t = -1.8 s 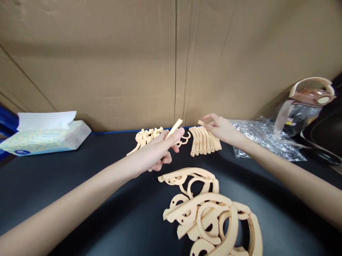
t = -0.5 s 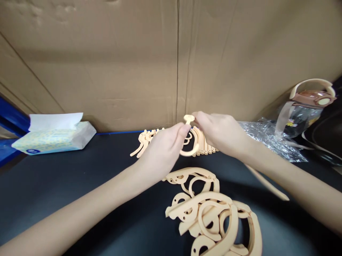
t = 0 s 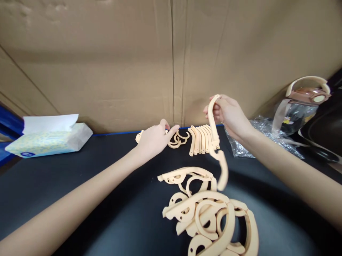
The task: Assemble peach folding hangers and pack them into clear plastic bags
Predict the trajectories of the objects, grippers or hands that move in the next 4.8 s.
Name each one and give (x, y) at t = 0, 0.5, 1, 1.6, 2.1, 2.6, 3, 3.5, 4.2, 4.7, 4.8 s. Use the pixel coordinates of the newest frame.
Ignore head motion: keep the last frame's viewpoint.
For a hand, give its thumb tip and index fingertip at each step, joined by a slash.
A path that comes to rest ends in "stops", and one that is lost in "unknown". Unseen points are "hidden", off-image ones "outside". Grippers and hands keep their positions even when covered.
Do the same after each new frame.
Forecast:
peach folding hanger: (215, 135) (199, 131) (178, 115) (184, 139) (215, 119) (207, 131) (211, 136) (212, 137) hidden hidden hidden
peach folding hanger: (218, 199) (218, 199) (218, 199) (218, 199) (218, 199) (218, 199) (218, 199) (218, 199) (228, 164) (220, 153) (217, 151)
peach hanger end clip: hidden hidden hidden hidden (150, 128) (152, 136) (153, 142) (153, 142) hidden hidden hidden
left hand: (179, 129)/(175, 130) (185, 127)/(189, 138) (173, 119)/(176, 127) (184, 133)/(185, 137) (161, 119)/(158, 120) (170, 146)/(167, 143) (170, 184)/(172, 177) (177, 184)/(177, 178) (193, 145)/(190, 157) (184, 121)/(181, 139) (183, 124)/(184, 140)
right hand: (212, 99)/(210, 101) (215, 98)/(214, 93) (202, 116)/(196, 116) (194, 139)/(188, 142) (203, 102)/(204, 115) (209, 137)/(201, 138) (209, 145)/(200, 143) (203, 171)/(202, 170) (207, 143)/(214, 154) (191, 126)/(199, 134) (186, 129)/(199, 135)

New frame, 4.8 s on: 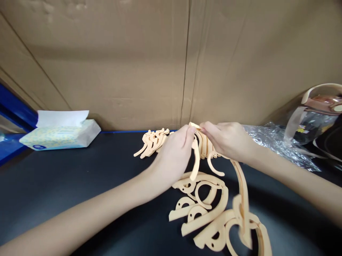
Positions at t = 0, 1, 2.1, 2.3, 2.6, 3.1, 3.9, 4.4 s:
peach folding hanger: (230, 156) (198, 127) (184, 138) (180, 137) (176, 152) (189, 152) (221, 118) (231, 129)
peach hanger arm: hidden hidden hidden (220, 135) (218, 138) (222, 141) (226, 143) (226, 143)
peach hanger hook: hidden hidden hidden hidden hidden hidden (190, 127) (194, 135)
left hand: (195, 126)/(195, 143) (186, 133)/(182, 142) (188, 159)/(190, 152) (184, 153)/(182, 147) (191, 140)/(187, 147) (208, 141)/(205, 141) (195, 110)/(192, 125) (201, 117)/(192, 132)
right hand: (198, 131)/(210, 138) (224, 112)/(230, 114) (199, 135)/(197, 144) (211, 123)/(207, 133) (208, 132)/(210, 126) (206, 134)/(208, 128) (213, 116)/(210, 115) (216, 114)/(212, 115)

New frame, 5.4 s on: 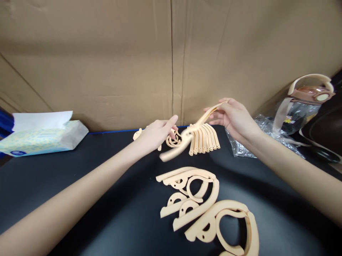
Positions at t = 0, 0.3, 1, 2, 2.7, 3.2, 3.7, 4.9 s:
peach folding hanger: (197, 127) (183, 117) (219, 120) (212, 135) hidden hidden hidden hidden
peach folding hanger: (215, 186) (215, 186) (215, 186) (215, 185) (225, 167) (224, 167) (234, 133) (186, 160)
peach hanger end clip: hidden hidden (154, 129) (150, 141) hidden hidden hidden hidden
peach hanger end clip: hidden hidden hidden hidden (173, 160) (177, 157) (144, 138) (141, 141)
left hand: (180, 119)/(178, 132) (184, 122)/(185, 132) (168, 123)/(164, 124) (168, 184)/(167, 185) (179, 134)/(173, 148) (181, 133)/(176, 149) (155, 123)/(152, 120) (200, 161)/(198, 157)
right hand: (214, 108)/(219, 103) (201, 117)/(202, 110) (209, 102)/(204, 112) (214, 145)/(206, 146) (192, 135)/(191, 141) (191, 136)/(199, 142) (205, 111)/(203, 124) (187, 142)/(187, 141)

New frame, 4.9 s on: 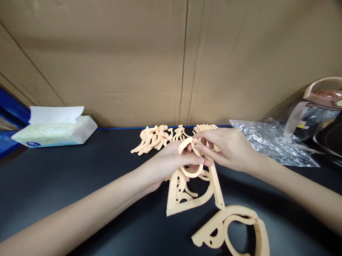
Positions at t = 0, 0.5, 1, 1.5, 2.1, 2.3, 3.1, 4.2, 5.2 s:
peach folding hanger: (193, 160) (184, 141) (174, 142) (173, 141) (172, 140) (174, 139) hidden (211, 122) (199, 115)
peach hanger arm: hidden (218, 154) (221, 132) (221, 137) (221, 137) (222, 138) hidden hidden (225, 138)
left hand: (210, 162)/(208, 158) (192, 143)/(191, 149) (173, 156)/(168, 149) (168, 154)/(164, 147) (170, 152)/(164, 146) (173, 149)/(167, 143) unknown
right hand: (197, 142)/(196, 141) (204, 137)/(201, 144) (210, 126)/(212, 121) (212, 130)/(213, 125) (211, 130)/(211, 125) (211, 129)/(212, 124) (194, 133)/(194, 144) (208, 120)/(202, 124) (228, 106)/(238, 101)

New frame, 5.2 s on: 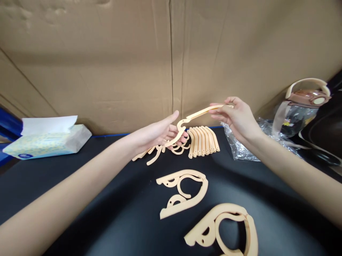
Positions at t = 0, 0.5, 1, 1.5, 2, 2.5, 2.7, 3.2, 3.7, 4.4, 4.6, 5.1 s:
peach folding hanger: (189, 119) (181, 130) (216, 122) (217, 132) (214, 140) (211, 136) hidden hidden hidden hidden hidden hidden
peach folding hanger: (193, 188) (193, 188) (193, 188) (193, 188) (193, 187) (202, 176) (205, 172) (211, 157) (225, 136) (180, 126) (176, 135) (168, 135)
peach hanger end clip: hidden hidden (151, 135) (150, 139) (149, 144) (149, 144) hidden hidden hidden hidden hidden hidden
peach hanger end clip: hidden hidden hidden hidden hidden hidden (183, 162) (176, 153) (139, 138) (137, 144) (135, 147) hidden
left hand: (183, 120)/(183, 136) (183, 124)/(182, 139) (162, 127)/(157, 126) (163, 151)/(159, 148) (169, 183)/(168, 178) (179, 163)/(175, 162) (177, 145)/(169, 159) (174, 130)/(169, 144) (150, 129)/(147, 129) (179, 139)/(171, 134) (189, 147)/(189, 141) (175, 144)/(183, 141)
right hand: (216, 109)/(224, 104) (194, 134)/(193, 137) (206, 111)/(206, 118) (219, 137)/(216, 138) (219, 139)/(213, 143) (189, 162)/(188, 163) (190, 145)/(191, 149) (183, 133)/(195, 148) (201, 111)/(198, 114) (208, 117)/(219, 111) (202, 122)/(213, 117) (193, 121)/(203, 117)

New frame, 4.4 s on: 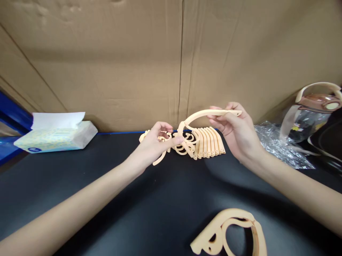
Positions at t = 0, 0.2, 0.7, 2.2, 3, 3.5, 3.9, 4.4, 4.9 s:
peach folding hanger: (187, 127) (182, 135) (175, 134) (171, 178) (223, 141) (243, 142) (210, 135) (190, 136) (189, 145)
peach hanger arm: hidden hidden hidden (210, 137) (221, 143) stops
peach hanger hook: hidden hidden hidden hidden (176, 152) (193, 141) (184, 143) hidden hidden
left hand: (187, 140)/(177, 134) (197, 148)/(196, 142) (183, 145)/(191, 142) (195, 150)/(164, 154) (188, 131)/(174, 148) (194, 137)/(188, 137) (188, 124)/(187, 137) (188, 141)/(185, 151) (185, 139)/(181, 156)
right hand: (216, 118)/(228, 112) (210, 123)/(223, 118) (202, 122)/(212, 118) (199, 132)/(201, 127) (197, 126)/(195, 128) (210, 110)/(208, 120) (226, 116)/(230, 112) (211, 131)/(212, 129) (194, 147)/(191, 155)

